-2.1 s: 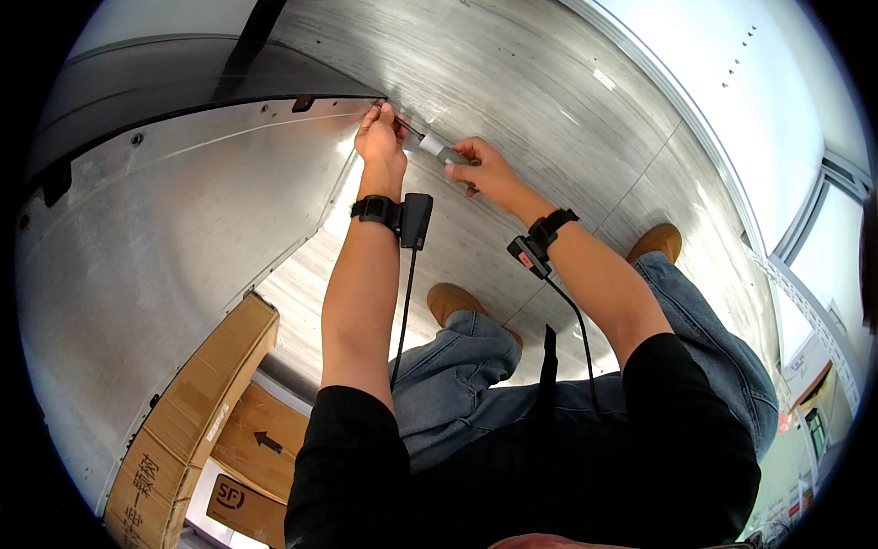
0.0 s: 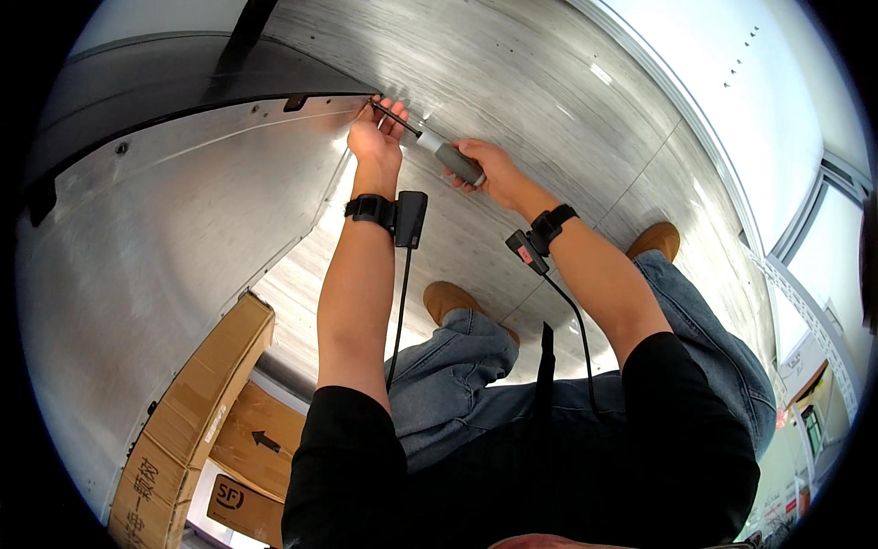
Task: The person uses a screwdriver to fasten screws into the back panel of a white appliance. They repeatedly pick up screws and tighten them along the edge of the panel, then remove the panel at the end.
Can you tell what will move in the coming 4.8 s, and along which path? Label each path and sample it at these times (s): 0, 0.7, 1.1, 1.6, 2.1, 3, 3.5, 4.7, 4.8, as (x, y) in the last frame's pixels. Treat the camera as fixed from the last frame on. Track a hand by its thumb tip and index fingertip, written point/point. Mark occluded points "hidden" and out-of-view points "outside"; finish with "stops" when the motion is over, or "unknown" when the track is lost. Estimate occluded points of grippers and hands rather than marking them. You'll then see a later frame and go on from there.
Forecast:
gray and white screwdriver: (434, 143) (435, 144) (434, 145) (437, 150) (519, 134) (673, 178) (672, 182) (452, 302) (365, 380)
small metal screw: (372, 102) (372, 100) (370, 101) (373, 105) (474, 57) (698, 78) (700, 77) (726, 458) (726, 458)
left hand: (365, 107)/(378, 98) (367, 104)/(380, 98) (368, 105)/(380, 98) (370, 109)/(382, 102) (453, 57)/(467, 52) (690, 77)/(688, 71) (689, 79)/(692, 74) (205, 186)/(276, 195) (149, 304)/(199, 270)
right hand: (455, 155)/(445, 149) (451, 160)/(456, 143) (445, 172)/(445, 150) (446, 178)/(450, 149) (537, 152)/(527, 139) (678, 201)/(667, 185) (675, 205)/(666, 192) (509, 359)/(480, 296) (434, 431)/(403, 369)

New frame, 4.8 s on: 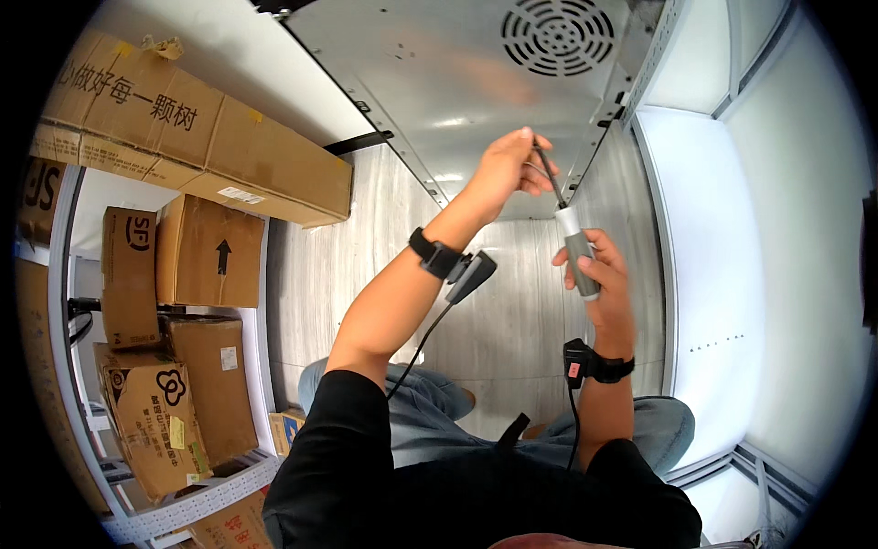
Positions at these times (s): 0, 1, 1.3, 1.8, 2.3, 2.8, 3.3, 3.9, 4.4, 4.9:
gray and white screwdriver: (569, 224) (403, 116) (402, 121) (399, 136) (408, 140) (399, 140) (398, 140) (408, 143) (433, 185) (715, 330)
small metal screw: hidden (394, 19) (394, 19) (399, 22) (402, 19) (399, 16) (399, 14) (398, 13) (399, 47) (710, 229)
left hand: (526, 129)/(547, 150) (393, 32)/(432, 23) (396, 28)/(433, 25) (409, 38)/(433, 41) (418, 48)/(440, 48) (411, 40)/(440, 38) (413, 45)/(440, 37) (415, 38)/(440, 37) (411, 40)/(444, 43) (695, 208)/(698, 216)
right hand: (582, 256)/(572, 237) (389, 163)/(408, 114) (370, 171)/(415, 124) (385, 178)/(407, 150) (371, 195)/(409, 162) (381, 193)/(406, 161) (394, 184)/(390, 160) (399, 197)/(404, 164) (446, 245)/(443, 205) (732, 367)/(713, 348)

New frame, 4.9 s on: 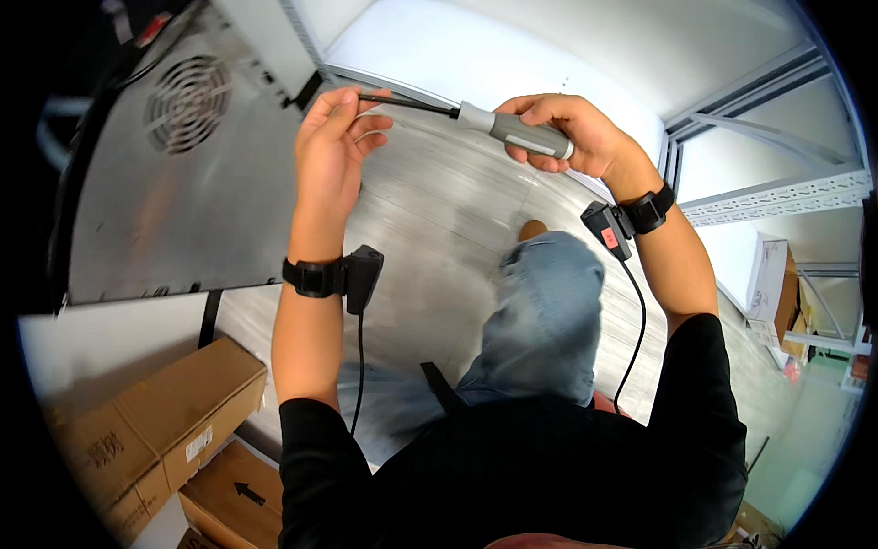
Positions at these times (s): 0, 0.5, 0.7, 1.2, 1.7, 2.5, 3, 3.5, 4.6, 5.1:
gray and white screwdriver: (477, 119) (542, 111) (564, 112) (572, 111) (548, 98) (235, 309) (180, 373) (178, 374) (192, 382) (196, 378)
small metal screw: (358, 96) (516, 55) (526, 46) (543, 54) (598, 105) stops
left hand: (347, 94)/(358, 93) (485, 69)/(486, 73) (500, 64)/(500, 66) (523, 69)/(521, 66) (501, 72)/(496, 71) (157, 297)/(174, 271) (123, 316)/(131, 285) (122, 316)/(132, 287) (138, 322)/(140, 293) (138, 321)/(141, 298)
right hand: (530, 113)/(500, 126) (565, 115)/(552, 123) (584, 115)/(572, 121) (588, 119)/(575, 122) (568, 104)/(555, 108) (262, 325)/(263, 323) (200, 420)/(188, 387) (197, 415)/(184, 392) (210, 418)/(205, 405) (214, 431)/(219, 390)

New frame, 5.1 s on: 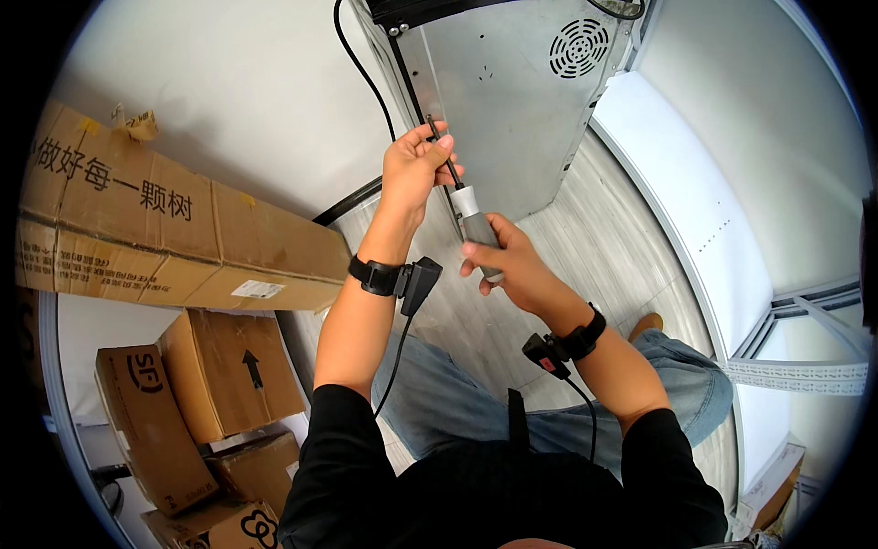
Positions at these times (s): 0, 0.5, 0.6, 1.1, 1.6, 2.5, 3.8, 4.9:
gray and white screwdriver: (466, 205) (464, 206) (464, 207) (462, 208) (478, 223) (709, 233) (718, 243) (524, 253)
small metal screw: (429, 117) (431, 117) (430, 115) (429, 117) (432, 134) (682, 186) (696, 201) hidden
left hand: (448, 137)/(446, 129) (448, 135)/(449, 129) (446, 136)/(449, 129) (433, 138)/(445, 127) (428, 138)/(446, 130) (679, 182)/(681, 187) (689, 203)/(688, 198) (465, 178)/(488, 167)
right hand: (466, 245)/(467, 229) (462, 252)/(459, 237) (460, 253)/(459, 236) (479, 244)/(469, 228) (490, 262)/(483, 246) (724, 239)/(711, 242) (727, 252)/(717, 251) (550, 287)/(535, 276)

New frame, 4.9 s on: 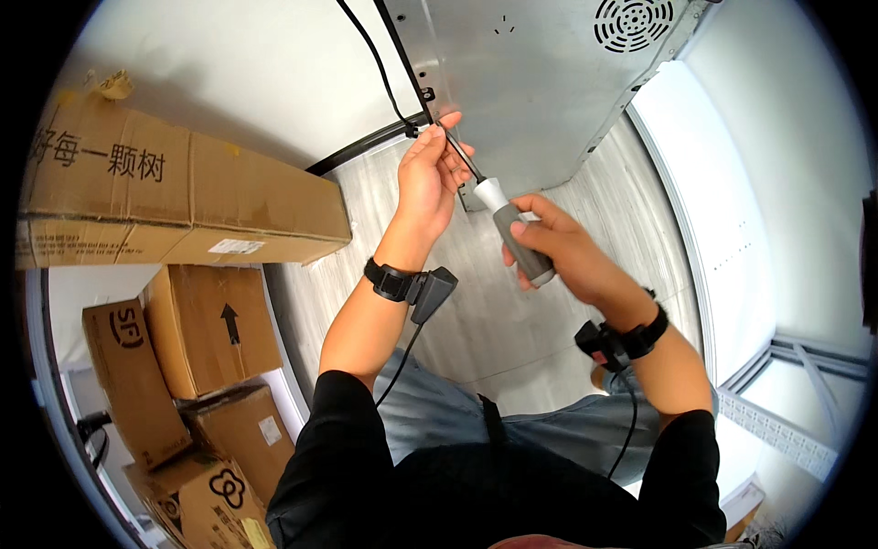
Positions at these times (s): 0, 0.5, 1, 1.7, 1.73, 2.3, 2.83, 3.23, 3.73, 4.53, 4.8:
gray and white screwdriver: (492, 196) (475, 199) (465, 201) (461, 207) (460, 207) (458, 208) (453, 214) (455, 214) (455, 214) (526, 238) (642, 219)
small metal screw: hidden (431, 115) (431, 115) (430, 116) (429, 116) (429, 115) (428, 115) (428, 115) (428, 115) (470, 145) (576, 139)
left hand: (436, 129)/(459, 119) (430, 124)/(454, 117) (426, 125)/(448, 118) (447, 135)/(449, 127) (446, 135)/(449, 127) (444, 137)/(447, 129) (437, 133)/(446, 129) (434, 131)/(445, 128) (440, 129)/(444, 132) (465, 132)/(486, 137) (566, 127)/(579, 136)
right hand: (514, 225)/(503, 217) (496, 226)/(477, 223) (496, 228)/(465, 227) (452, 246)/(471, 227) (456, 245)/(467, 230) (443, 262)/(455, 235) (456, 252)/(455, 236) (470, 248)/(454, 236) (452, 261)/(462, 238) (541, 274)/(536, 265) (672, 253)/(658, 253)

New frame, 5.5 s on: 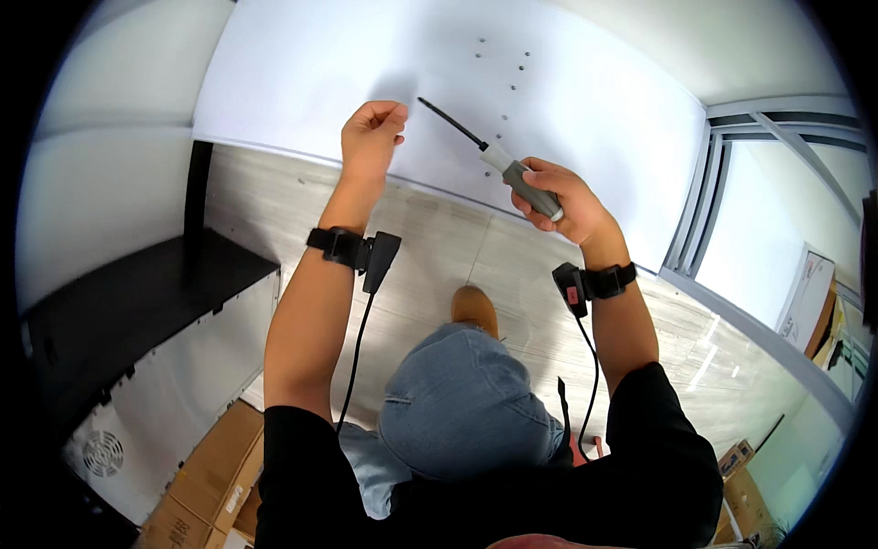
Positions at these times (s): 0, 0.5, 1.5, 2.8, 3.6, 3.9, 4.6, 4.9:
gray and white screwdriver: (498, 159) (532, 126) (281, 469) (270, 527) (268, 527) (272, 518) (274, 513) (274, 511)
small metal screw: (409, 108) (468, 77) hidden hidden hidden hidden hidden hidden
left hand: (403, 106)/(404, 109) (464, 78)/(460, 75) (217, 467)/(217, 445) (204, 491)/(204, 479) (207, 499)/(206, 488) (211, 498)/(212, 485) (212, 495)/(209, 481) (221, 498)/(213, 479)
right hand: (529, 170)/(516, 182) (553, 140)/(542, 148) (297, 476)/(311, 466) outside/(292, 544) (285, 547)/(291, 540) (292, 538)/(297, 520) (308, 533)/(295, 513) (311, 532)/(300, 512)

